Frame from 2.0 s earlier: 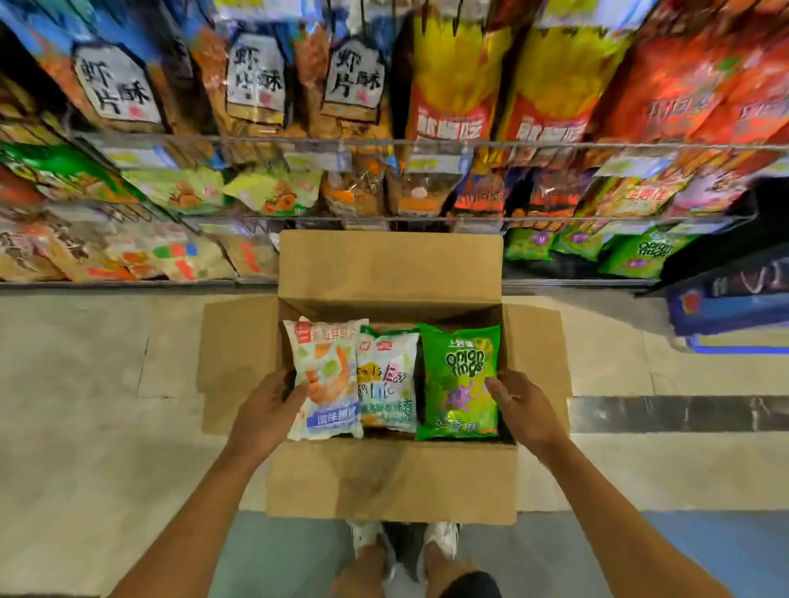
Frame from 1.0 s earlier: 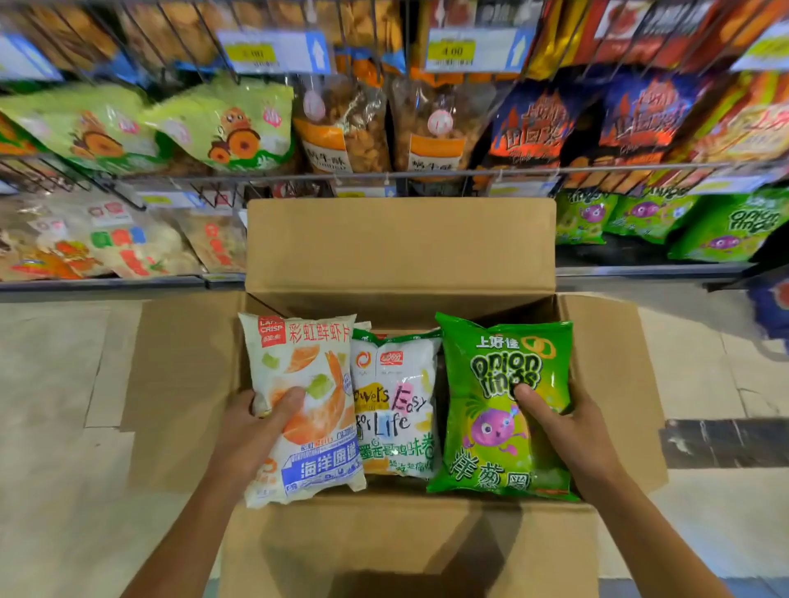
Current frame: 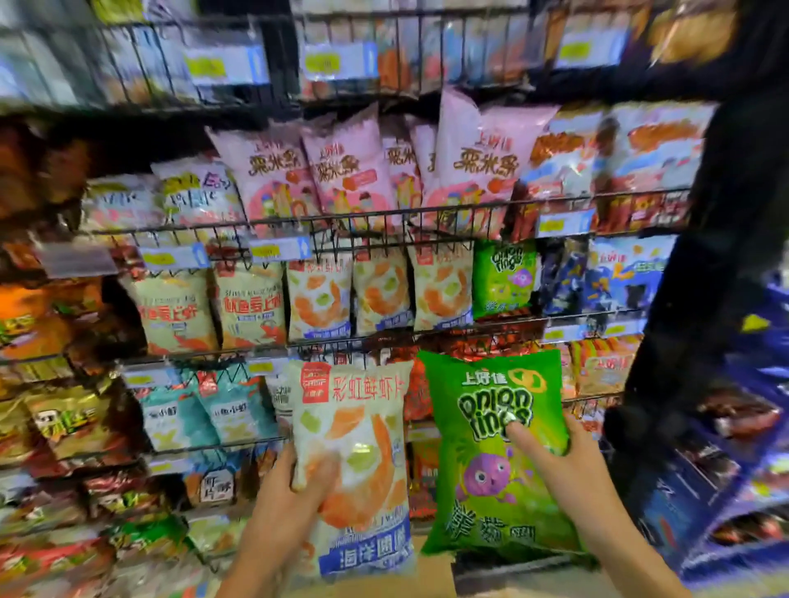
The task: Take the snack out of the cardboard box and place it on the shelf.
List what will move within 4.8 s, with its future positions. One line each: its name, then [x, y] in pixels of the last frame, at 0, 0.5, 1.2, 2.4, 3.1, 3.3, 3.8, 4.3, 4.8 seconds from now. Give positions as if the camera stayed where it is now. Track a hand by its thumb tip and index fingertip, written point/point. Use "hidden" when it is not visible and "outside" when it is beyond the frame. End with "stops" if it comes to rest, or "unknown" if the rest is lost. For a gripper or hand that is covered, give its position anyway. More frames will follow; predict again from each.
cream shrimp chips bag: [353, 469] [393, 399] [460, 277] [456, 288] stops
green onion rings bag: [498, 454] [551, 418] [609, 332] [605, 324] [601, 323] [595, 324] [599, 263] [557, 273] [536, 287]
left hand: [338, 454]/[325, 442] [379, 368]/[371, 368] [465, 291]/[447, 268] [460, 300]/[452, 275] [471, 296]/[442, 293] [507, 301]/[492, 290] [608, 291]/[567, 239] [559, 292]/[513, 258] [542, 292]/[511, 263]
right hand: [513, 427]/[534, 409] [566, 400]/[581, 392] [621, 313]/[625, 312] [611, 313]/[624, 299] [612, 306]/[616, 297] [606, 308]/[613, 297] [601, 284]/[622, 245] [568, 283]/[579, 250] [547, 279]/[558, 293]

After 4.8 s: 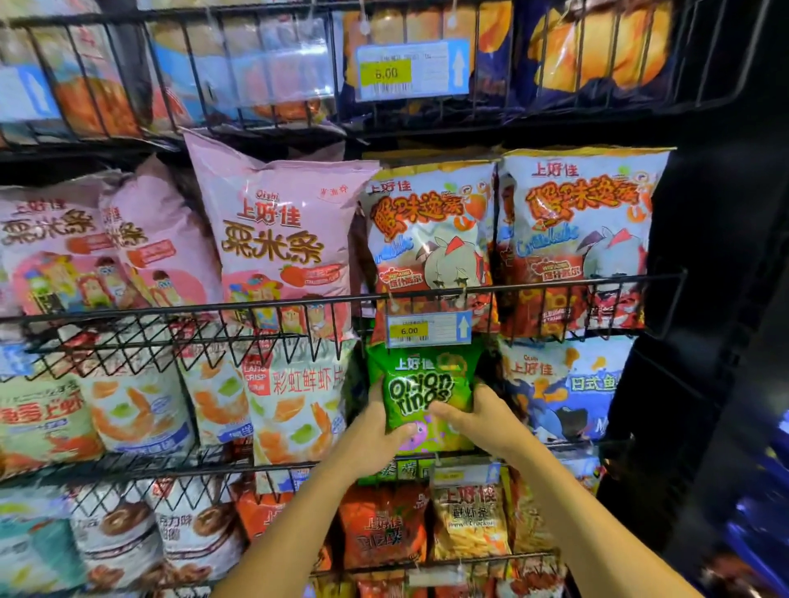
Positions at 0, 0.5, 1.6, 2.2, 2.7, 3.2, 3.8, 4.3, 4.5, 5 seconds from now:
left hand: [420, 422]/[388, 370] [406, 424]/[369, 390] outside outside outside outside outside outside outside outside
right hand: [428, 403]/[459, 415] [423, 403]/[459, 394] outside outside outside outside outside outside outside unknown

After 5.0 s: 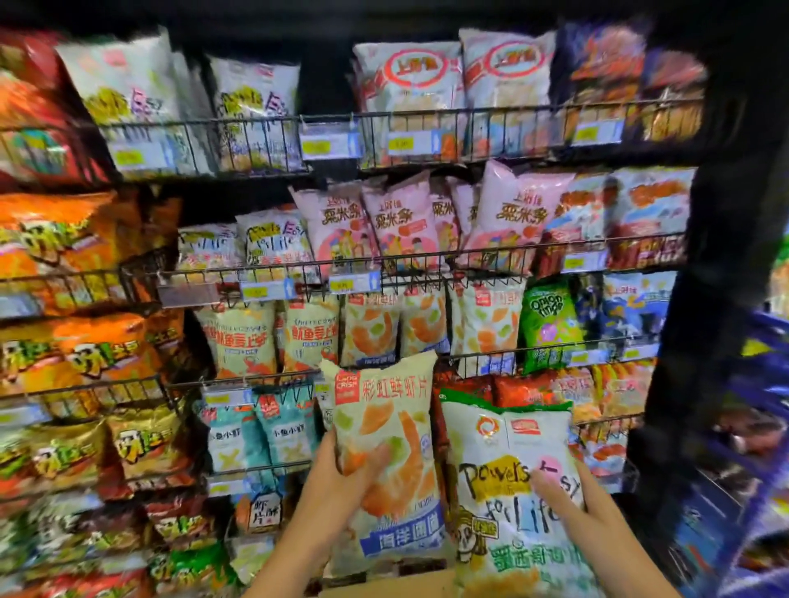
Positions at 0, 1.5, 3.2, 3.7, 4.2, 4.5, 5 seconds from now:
cream shrimp chips bag: [386, 462] [433, 318] stops
white Powers snack bag with green trim: [514, 499] [551, 368] [523, 410] [468, 415] [361, 399] [292, 282] [217, 46]
left hand: [394, 441]/[366, 416] [440, 339]/[411, 312] [497, 475]/[458, 441] [468, 430]/[413, 398] [352, 412]/[310, 374] [274, 286]/[241, 243] [200, 64]/[156, 1]
right hand: [534, 459]/[549, 425] [576, 339]/[575, 329] [535, 390]/[538, 372] [473, 417]/[478, 388] [367, 397]/[385, 356] [301, 263]/[345, 230] [228, 49]/[242, 9]

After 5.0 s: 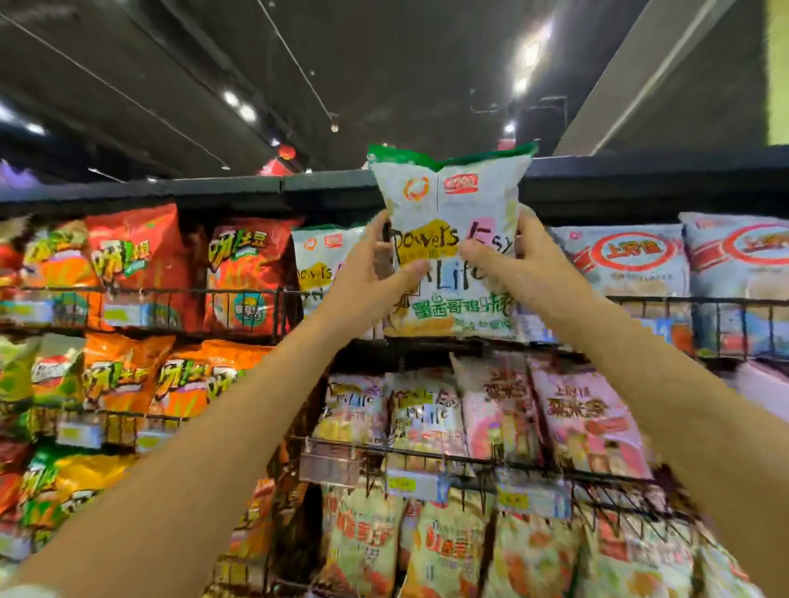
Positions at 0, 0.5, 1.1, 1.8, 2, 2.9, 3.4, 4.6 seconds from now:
white Powers snack bag with green trim: [451, 243] [431, 211] [431, 279] stops
left hand: [426, 257]/[397, 205] [408, 231]/[387, 181] [410, 272]/[384, 222] [400, 278]/[399, 248] [401, 332]/[403, 306] outside outside outside
right hand: [462, 246]/[478, 209] [437, 225]/[455, 185] [432, 263]/[471, 224] [444, 288]/[467, 262] [448, 337]/[455, 311] outside outside outside

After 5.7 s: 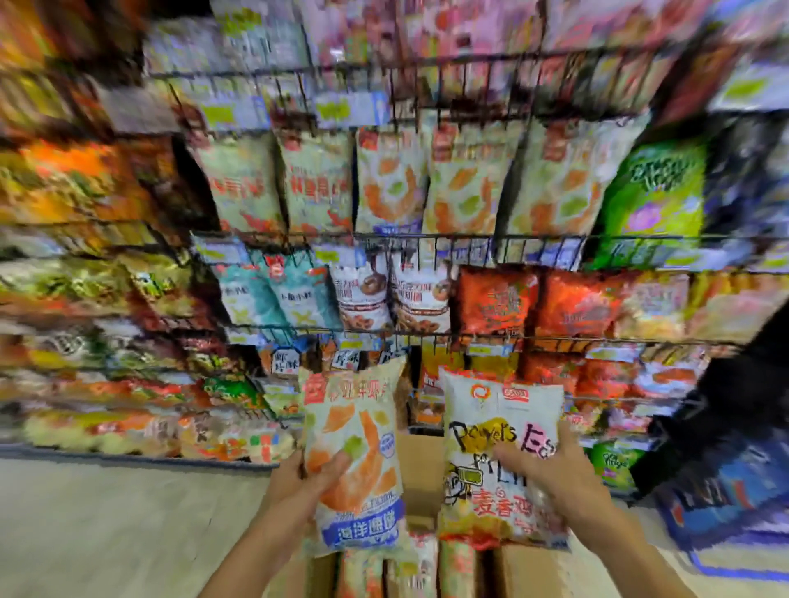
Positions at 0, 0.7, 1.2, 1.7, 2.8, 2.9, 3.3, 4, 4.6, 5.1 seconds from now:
cream shrimp chips bag: [355, 456] [301, 346] [302, 177] [352, 143] [378, 181] stops
white Powers snack bag with red trim: [502, 459] [472, 372] [461, 317] [486, 292] [474, 279] [470, 272] [451, 252] [370, 163] outside outside
left hand: [360, 460]/[345, 453] [302, 349]/[295, 324] [313, 202]/[291, 166] [355, 186]/[330, 135] [375, 210]/[365, 180] [375, 207]/[365, 179] [372, 209]/[363, 176] [357, 180]/[311, 107] outside outside
right hand: [497, 437]/[550, 407] [458, 350]/[547, 308] [450, 291]/[543, 262] [473, 284]/[548, 257] [471, 312]/[501, 261] [460, 297]/[502, 252] [457, 248]/[503, 218] [348, 155]/[464, 105] outside outside

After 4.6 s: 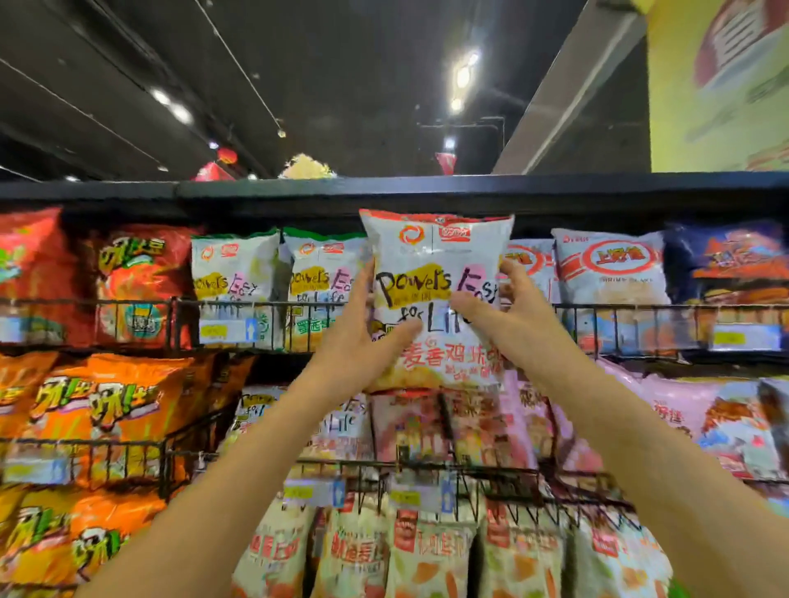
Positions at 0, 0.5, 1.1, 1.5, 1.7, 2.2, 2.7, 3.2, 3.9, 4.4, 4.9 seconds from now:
white Powers snack bag with red trim: [436, 302] [419, 221] [420, 274] [412, 286] [411, 286] [419, 284] hidden hidden hidden hidden hidden
left hand: [420, 312]/[372, 247] [404, 249]/[374, 186] [408, 280]/[398, 252] [399, 283]/[390, 275] [397, 280]/[389, 274] [380, 399]/[375, 380] outside unknown
right hand: [452, 289]/[475, 259] [432, 237]/[450, 203] [425, 272]/[444, 252] [424, 287]/[437, 281] [427, 283]/[437, 276] [475, 404]/[477, 383] outside unknown

